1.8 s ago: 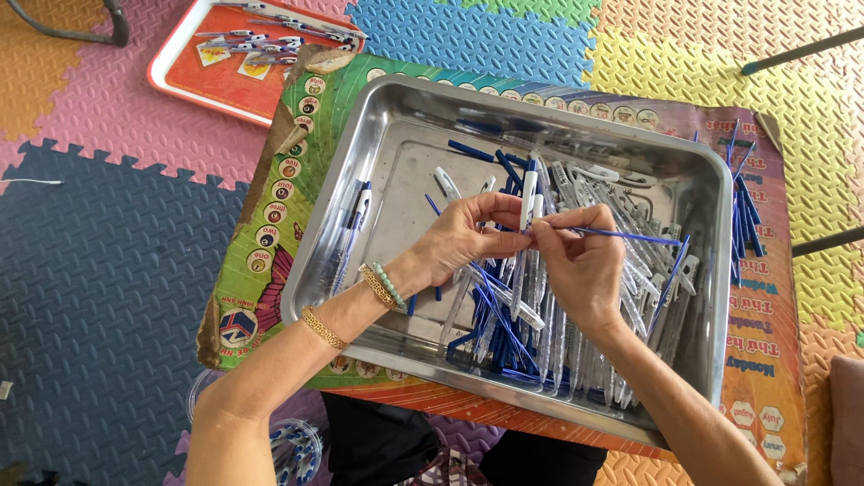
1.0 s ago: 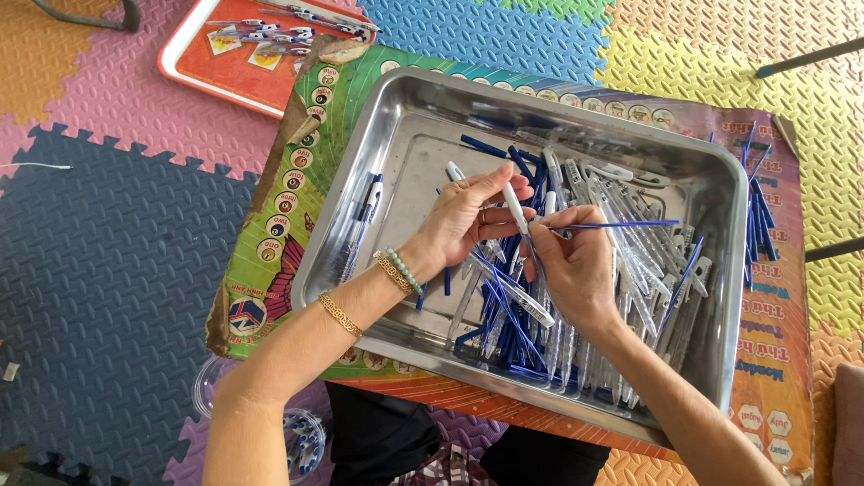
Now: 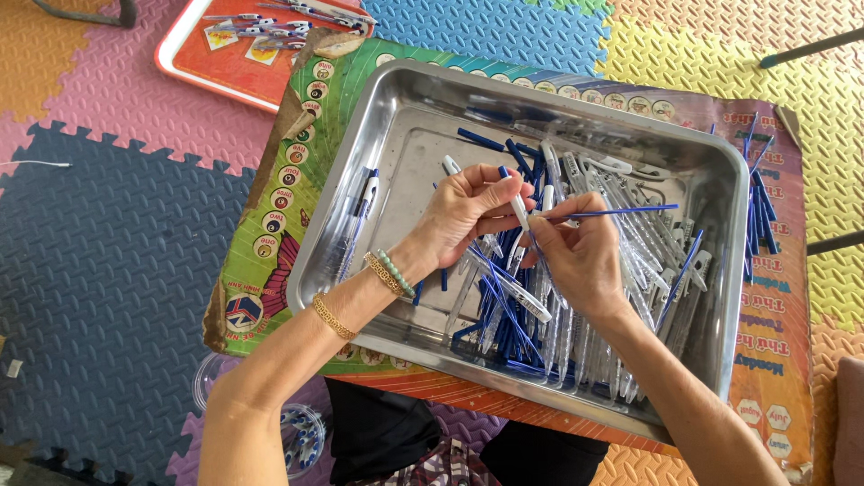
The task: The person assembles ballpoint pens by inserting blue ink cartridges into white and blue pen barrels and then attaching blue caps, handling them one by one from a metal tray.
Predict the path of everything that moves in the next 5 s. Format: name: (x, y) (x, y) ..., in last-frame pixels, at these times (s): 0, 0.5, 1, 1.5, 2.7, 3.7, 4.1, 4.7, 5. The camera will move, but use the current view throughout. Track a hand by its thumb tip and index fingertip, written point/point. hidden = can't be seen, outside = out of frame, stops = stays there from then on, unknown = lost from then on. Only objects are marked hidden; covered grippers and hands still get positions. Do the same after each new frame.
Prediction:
blue ink refill: (610, 212) (605, 216) (604, 229) (610, 239) (604, 249) (603, 243) (606, 240) (600, 235) (576, 222)
clear pen with white clip: (529, 232) (526, 230) (520, 236) (510, 247) (514, 252) (520, 255) (526, 245) (520, 245) (534, 283)
left hand: (517, 182)/(519, 176) (505, 159)/(515, 168) (507, 160)/(525, 158) (507, 172)/(527, 167) (512, 180)/(532, 176) (523, 192)/(534, 189) (499, 153)/(496, 164) (510, 165)/(491, 176) (470, 133)/(455, 139)
right hand: (536, 226)/(550, 216) (533, 219)/(548, 215) (529, 224)/(538, 221) (536, 234)/(546, 232) (527, 242)/(536, 238) (530, 238)/(539, 236) (534, 230)/(544, 231) (529, 233)/(536, 233) (534, 269)/(529, 264)

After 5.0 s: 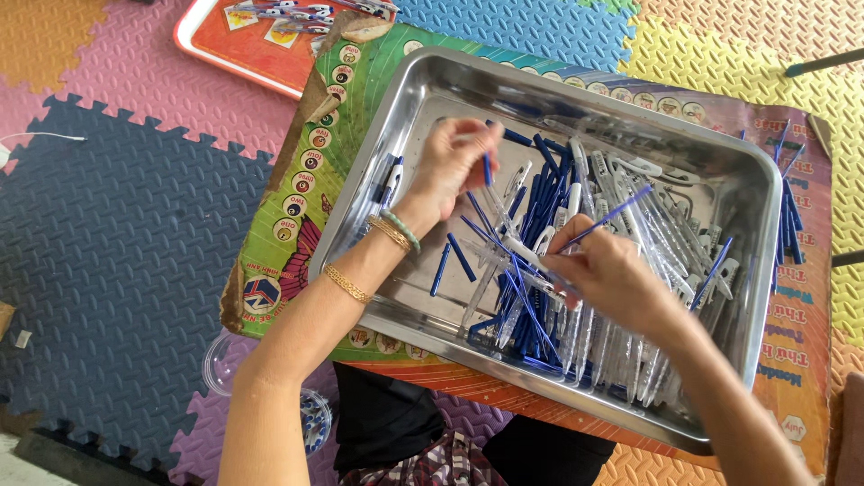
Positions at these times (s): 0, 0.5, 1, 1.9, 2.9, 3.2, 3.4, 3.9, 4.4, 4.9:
blue ink refill: (603, 220) (623, 187) (745, 193) (644, 242) (686, 236) (651, 247) (649, 251) (648, 250) (656, 235) (649, 242)
clear pen with white clip: (556, 279) (642, 274) (700, 278) (583, 239) hidden hidden hidden hidden hidden hidden
clear pen with white clip: (386, 197) (386, 197) (386, 197) hidden (554, 253) (556, 260) (557, 255) (559, 257) (566, 255) (569, 244)
left hand: (499, 123)/(482, 129) (544, 253)/(571, 228) (521, 206)/(529, 211) (415, 173)/(425, 180) (556, 217)/(581, 151) (554, 212)/(578, 160) (555, 210)/(579, 158) (561, 220)/(577, 185) (570, 202)/(580, 180) (554, 170)/(556, 183)
right hand: (557, 266)/(553, 260) (594, 249)/(601, 255) (667, 260)/(677, 283) (587, 254)/(599, 243) (600, 229)/(598, 223) (570, 239)/(586, 233) (569, 237)/(585, 233) (570, 236)/(590, 236) (575, 226)/(592, 223) (574, 224)/(590, 226)

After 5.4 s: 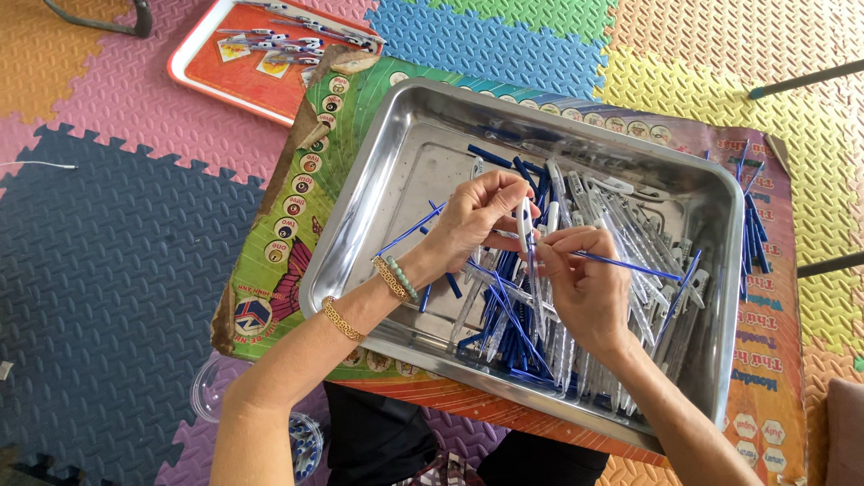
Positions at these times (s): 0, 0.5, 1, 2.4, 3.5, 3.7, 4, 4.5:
blue ink refill: (616, 263) (615, 267) (620, 251) (626, 236) (588, 256) (594, 275) (585, 275) (608, 272)
clear pen with white clip: (533, 267) (533, 270) (540, 256) (661, 301) (548, 311) stops
clear pen barrel with white clip: hidden hidden hidden (545, 257) (533, 249) (540, 255) (534, 247) (530, 242)
left hand: (525, 185)/(532, 192) (531, 190)/(534, 198) (506, 163)/(510, 177) (536, 255)/(537, 233) (516, 240)/(513, 241) (524, 249)/(517, 248) (498, 240)/(501, 238) (316, 422)/(309, 429)
right hand: (538, 248)/(555, 248) (543, 249)/(556, 249) (550, 248)/(563, 247) (612, 282)/(628, 296) (559, 284)/(558, 271) (553, 276)/(561, 268) (575, 300)/(578, 290) (577, 290)/(587, 280)

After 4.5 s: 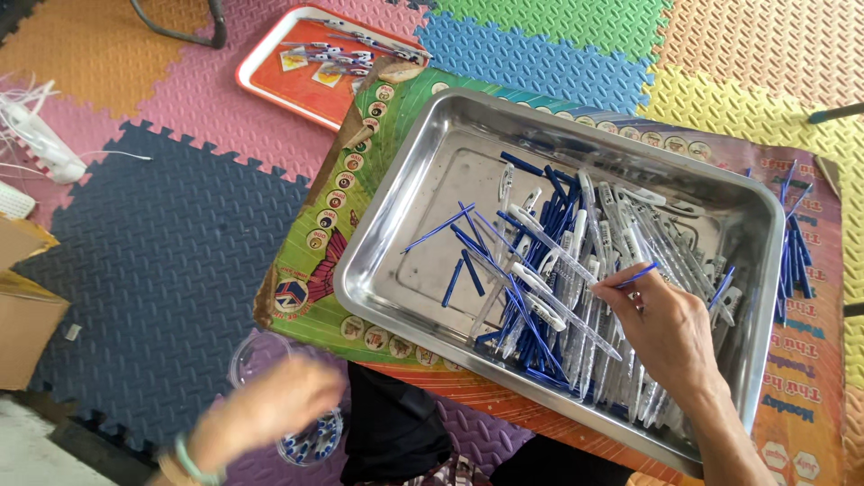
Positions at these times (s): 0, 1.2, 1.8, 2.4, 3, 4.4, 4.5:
bunch of white and blue pens: (311, 439) (311, 439) (315, 427) (295, 432) (265, 439) (422, 232) (421, 232)
left hand: (338, 398)/(331, 404) (328, 433)/(331, 399) (318, 414)/(332, 398) (304, 419)/(307, 409) (254, 407)/(271, 378) (486, 252)/(462, 242) (467, 239)/(457, 242)
right hand: (598, 294)/(610, 285) (490, 281)/(482, 279) (532, 275)/(493, 277) (467, 282)/(455, 276) (513, 314)/(487, 301) (517, 312)/(497, 306) (518, 309)/(497, 306)

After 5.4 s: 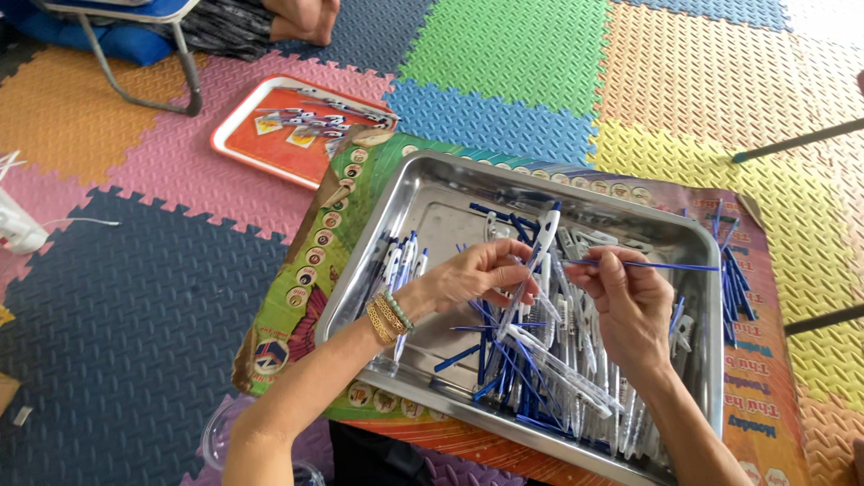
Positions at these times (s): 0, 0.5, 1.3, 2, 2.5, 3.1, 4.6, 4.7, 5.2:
blue ink refill: (645, 266) (655, 272) (632, 283) (619, 277) (606, 274) (602, 274) (646, 259) (651, 272) (650, 276)
clear pen with white clip: (529, 271) (548, 270) (547, 284) (548, 285) (546, 297) (545, 300) (675, 342) (677, 344) (682, 357)
left hand: (528, 272)/(535, 261) (549, 281)/(565, 265) (544, 288)/(561, 258) (551, 298)/(553, 261) (530, 236)/(534, 235) (516, 216)/(517, 228) (539, 289)/(546, 280) (532, 283)/(535, 275) (515, 274)/(522, 283)
right hand: (609, 257)/(596, 252) (593, 263)/(602, 260) (565, 272)/(577, 271) (557, 270)/(565, 266) (546, 277)/(557, 271) (545, 281)/(555, 275) (620, 317)/(629, 319) (624, 325)/(632, 325) (626, 328)/(632, 329)

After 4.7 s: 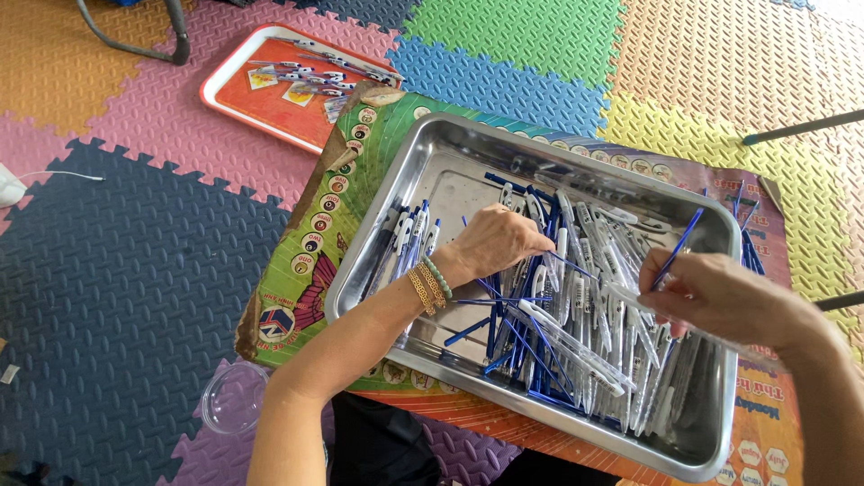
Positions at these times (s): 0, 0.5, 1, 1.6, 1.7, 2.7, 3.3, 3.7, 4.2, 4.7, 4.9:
blue ink refill: (676, 250) (674, 255) (631, 267) (525, 271) (589, 247) (639, 247) (632, 251) (636, 257) (635, 259) (632, 259) (627, 258)
clear pen with white clip: (695, 324) (699, 336) (647, 364) (553, 340) stops
clear pen with white clip: hidden hidden hidden (441, 254) (467, 248) (539, 265) (545, 269) (547, 265) (548, 266) (545, 271) (545, 275)
left hand: (546, 257)/(549, 249) (529, 247)/(536, 256) (439, 260)/(427, 246) (451, 246)/(460, 223) (475, 239)/(486, 211) (540, 249)/(563, 225) (550, 264)/(572, 226) (553, 260)/(574, 216) (551, 263)/(574, 215) (553, 271)/(569, 226) (549, 274)/(561, 228)
right hand: (644, 303)/(652, 303) (644, 306)/(650, 307) (599, 295)/(595, 292) (504, 301)/(505, 293) (535, 273)/(538, 265) (579, 243)/(592, 239) (566, 251)/(581, 248) (568, 252)/(586, 249) (570, 252)/(587, 251) (566, 251)/(583, 251) (565, 251)/(579, 248)

